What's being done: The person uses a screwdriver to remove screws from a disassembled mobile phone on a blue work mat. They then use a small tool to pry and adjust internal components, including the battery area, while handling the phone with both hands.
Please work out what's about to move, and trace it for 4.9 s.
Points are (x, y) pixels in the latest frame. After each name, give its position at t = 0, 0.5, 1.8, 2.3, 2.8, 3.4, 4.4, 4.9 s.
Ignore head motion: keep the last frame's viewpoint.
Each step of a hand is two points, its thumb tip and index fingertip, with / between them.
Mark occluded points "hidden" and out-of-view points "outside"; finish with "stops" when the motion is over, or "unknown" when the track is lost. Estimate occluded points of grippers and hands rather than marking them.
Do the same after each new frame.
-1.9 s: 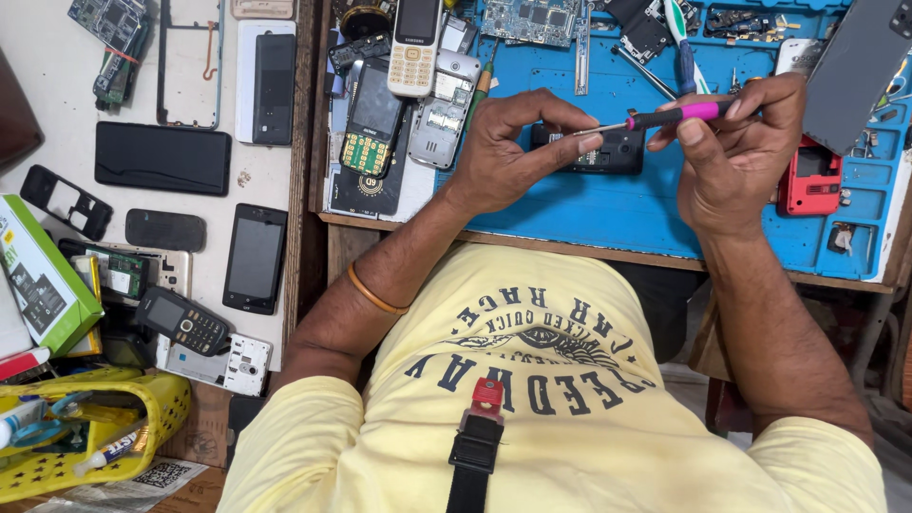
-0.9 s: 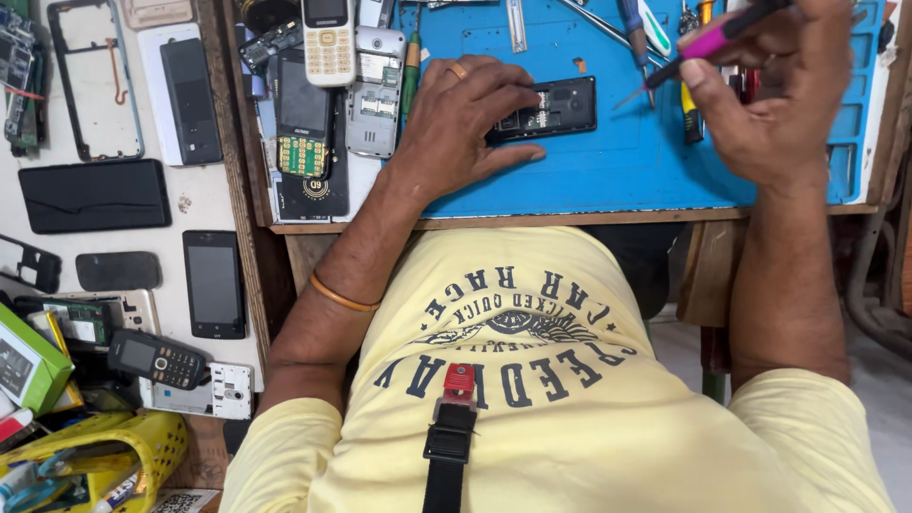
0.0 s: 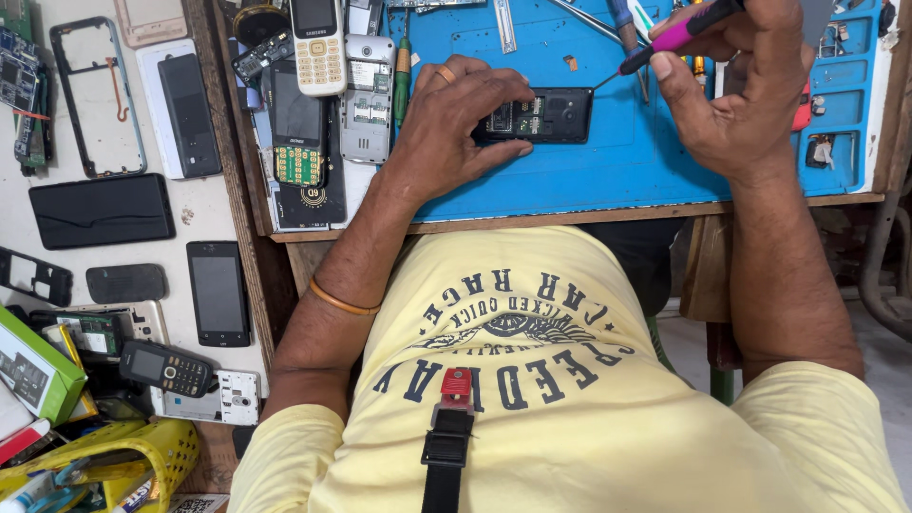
pink and black screwdriver: (668, 40) (651, 49) hidden hidden hidden hidden hidden hidden
blue-handled screwdriver: (626, 26) (626, 26) (635, 20) (636, 35) (630, 42) (626, 67) (633, 73) (646, 63)
black phone with open back: (533, 115) (531, 116) (537, 121) (538, 128) (539, 129) (540, 130) (548, 129) (561, 126)
left hand: (527, 155)/(526, 97) (528, 157)/(524, 101) (526, 158)/(528, 103) (528, 165)/(528, 110) (529, 164)/(529, 112) (529, 166)/(530, 111) (549, 159)/(547, 98) (620, 96)/(637, 60)
right hand: (664, 60)/outside (640, 62)/(691, 4) (644, 48)/(663, 24) (627, 59)/(672, 0) (608, 80)/outside (617, 97)/(639, 44) (617, 93)/(660, 48) (636, 79)/(672, 36)

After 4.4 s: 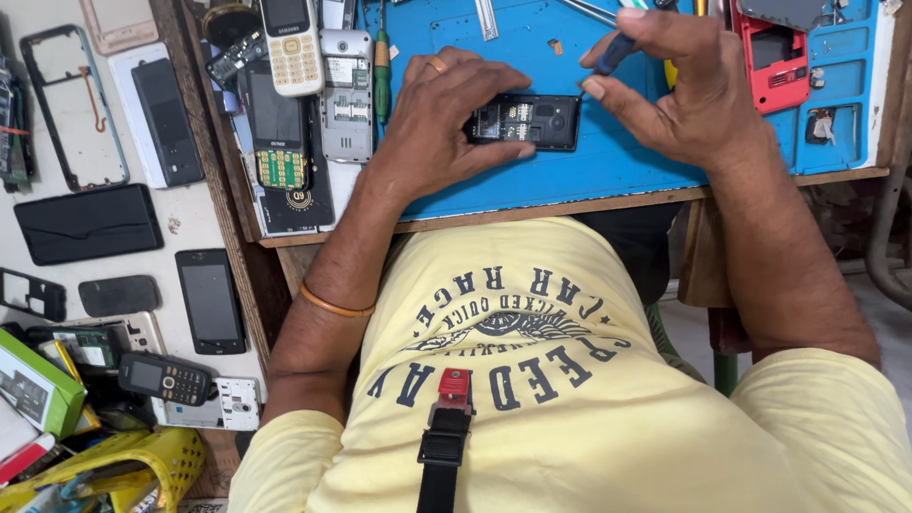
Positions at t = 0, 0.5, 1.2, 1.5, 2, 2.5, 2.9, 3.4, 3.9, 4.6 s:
blue-handled screwdriver: (611, 56) (624, 44) (639, 42) (634, 33) (625, 39) (626, 45) (639, 37) (635, 34) (631, 37) (623, 41)
left hand: (531, 150)/(524, 86) (600, 81)/(616, 41) (590, 54)/(593, 22) (520, 111)/(499, 52) (511, 165)/(500, 78) (510, 166)/(504, 83) (511, 164)/(501, 85) stops
right hand: (596, 77)/(636, 28) (615, 62)/(648, 15) (619, 62)/(672, 15) (628, 49)/(665, 6) (599, 64)/outside (597, 80)/(644, 3) (617, 65)/outside (615, 62)/outside (610, 64)/outside (590, 67)/outside

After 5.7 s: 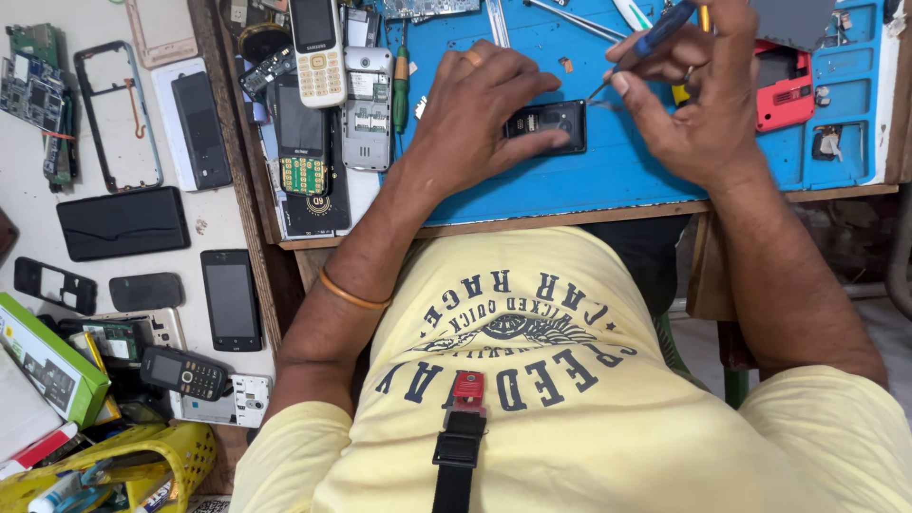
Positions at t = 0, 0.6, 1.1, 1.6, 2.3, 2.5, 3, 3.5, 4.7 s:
blue-handled screwdriver: (647, 44) (629, 47) (622, 44) (656, 27) (661, 40) (666, 45) (670, 41) (634, 61) (648, 59)
black phone with open back: (533, 127) (528, 128) (516, 147) (516, 146) (529, 138) stops
left hand: (560, 151)/(550, 89) (553, 174)/(546, 103) (542, 183)/(534, 112) (544, 180)/(529, 108) (567, 155)/(555, 88) (584, 120)/(575, 94) outside (544, 177)/(528, 110) (536, 186)/(527, 113)
right hand: (625, 74)/outside (606, 84)/(662, 11) (606, 78)/outside (618, 57)/outside (621, 69)/outside (625, 77)/outside (635, 72)/outside (607, 92)/(661, 24) (615, 85)/(676, 19)

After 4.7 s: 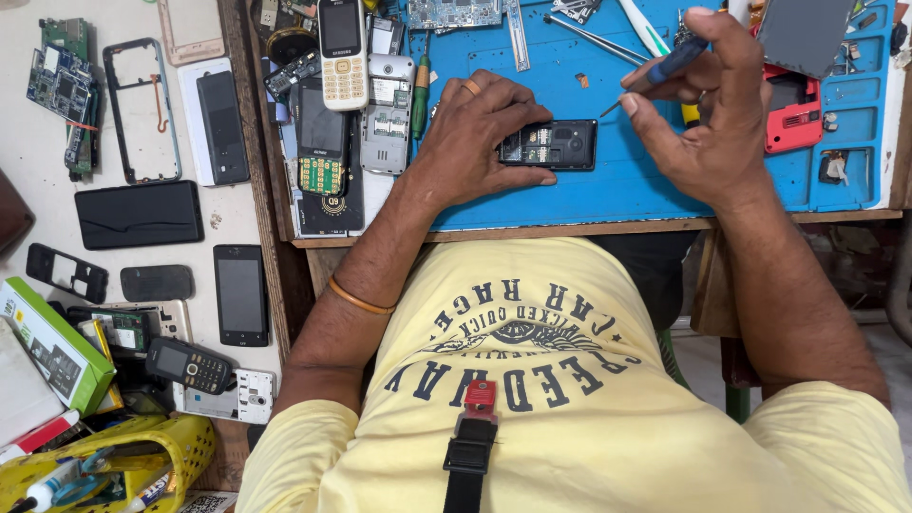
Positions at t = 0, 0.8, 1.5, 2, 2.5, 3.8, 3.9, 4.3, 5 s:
blue-handled screwdriver: (664, 68) (636, 88) (655, 77) (675, 68) (712, 51) (576, 114) (577, 113) (569, 123) (561, 123)
black phone with open back: (543, 145) (544, 146) (544, 148) (562, 145) (584, 138) (528, 137) stops
left hand: (549, 190)/(544, 119) (550, 192)/(545, 121) (549, 193)/(545, 122) (597, 171)/(594, 127) (622, 160)/(617, 127) (537, 180)/(537, 96) stops
right hand: (631, 94)/(693, 31) (606, 113)/(645, 51) (627, 103)/(683, 37) (636, 102)/(710, 22) (676, 79)/outside (552, 138)/(586, 84) (552, 138)/(586, 84) (547, 146)/(574, 97) (549, 147)/(560, 101)

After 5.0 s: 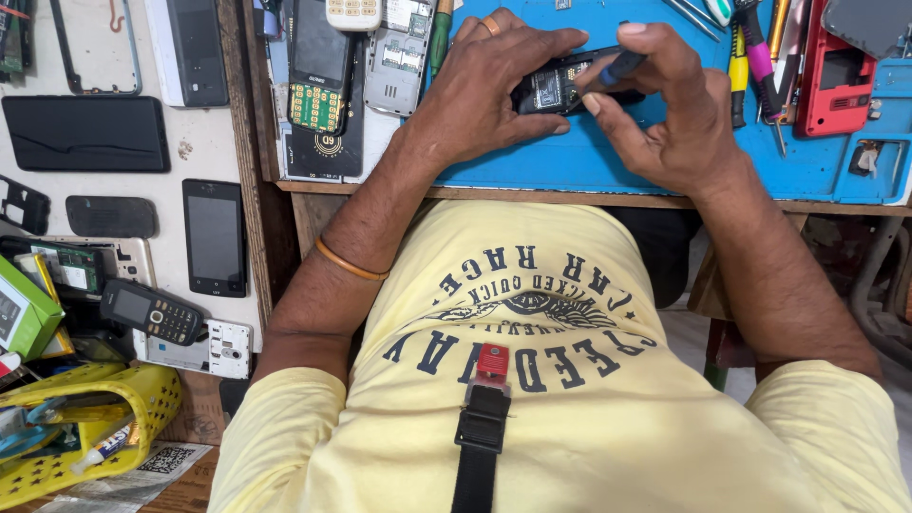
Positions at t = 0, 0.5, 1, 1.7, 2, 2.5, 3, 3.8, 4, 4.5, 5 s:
blue-handled screwdriver: (616, 70) (616, 77) (629, 59) (628, 75) (633, 65) (621, 84) (611, 95) (631, 69) (658, 59) (641, 64) (635, 66)
left hand: (565, 135)/(581, 35) (566, 135)/(583, 35) (566, 134)/(584, 33) (563, 137)/(581, 35) (559, 139)/(582, 34) (519, 142)/(549, 21) (510, 151)/(545, 28) (523, 145)/(543, 41) (527, 143)/(545, 43) (558, 135)/(563, 95) (556, 134)/(561, 98)
right hand: (591, 98)/(627, 41) (596, 94)/(632, 47) (602, 91)/(667, 33) (611, 101)/(665, 55) (610, 95)/(670, 44) (599, 103)/(651, 60) (578, 120)/(632, 79) (610, 88)/(660, 29) (632, 78)/(691, 13) (620, 83)/(675, 23) (613, 84)/(664, 23)

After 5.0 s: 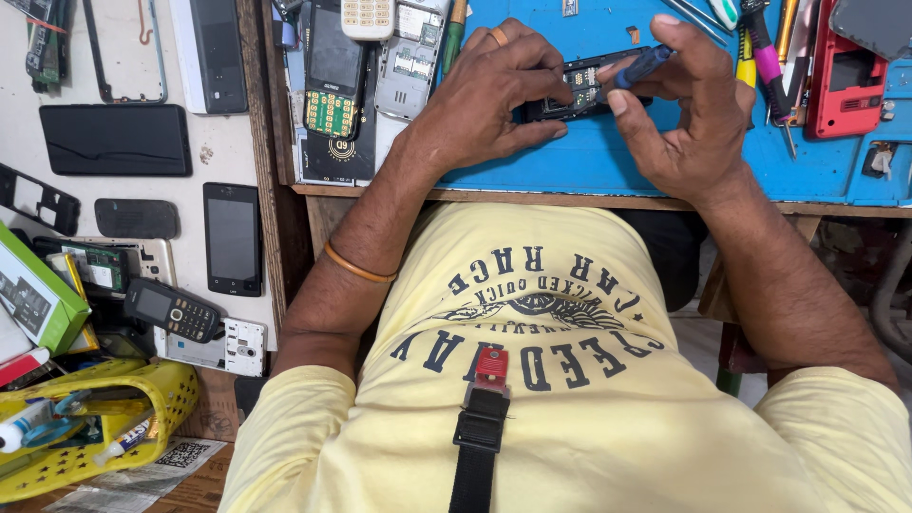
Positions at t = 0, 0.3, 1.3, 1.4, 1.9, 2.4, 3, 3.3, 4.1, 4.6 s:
blue-handled screwdriver: (636, 70) (639, 69) (675, 36) (673, 47) (636, 69) (628, 75) (627, 77) stops
black phone with open back: (586, 86) (587, 86) (589, 90) (589, 94) (568, 102) (571, 94) stops
left hand: (560, 138)/(565, 102) (566, 136)/(565, 102) (552, 131)/(551, 117) (554, 132)/(548, 117) (550, 148)/(555, 84) (552, 139)/(559, 80) (555, 136)/(556, 86) stops
right hand: (614, 88)/(663, 29) (618, 84)/(669, 26) (648, 68)/outside (646, 74)/outside (616, 97)/(660, 34) (607, 94)/(651, 40) (612, 92)/(651, 43) (612, 96)/(655, 39) (610, 99)/(650, 50) (606, 103)/(652, 51)

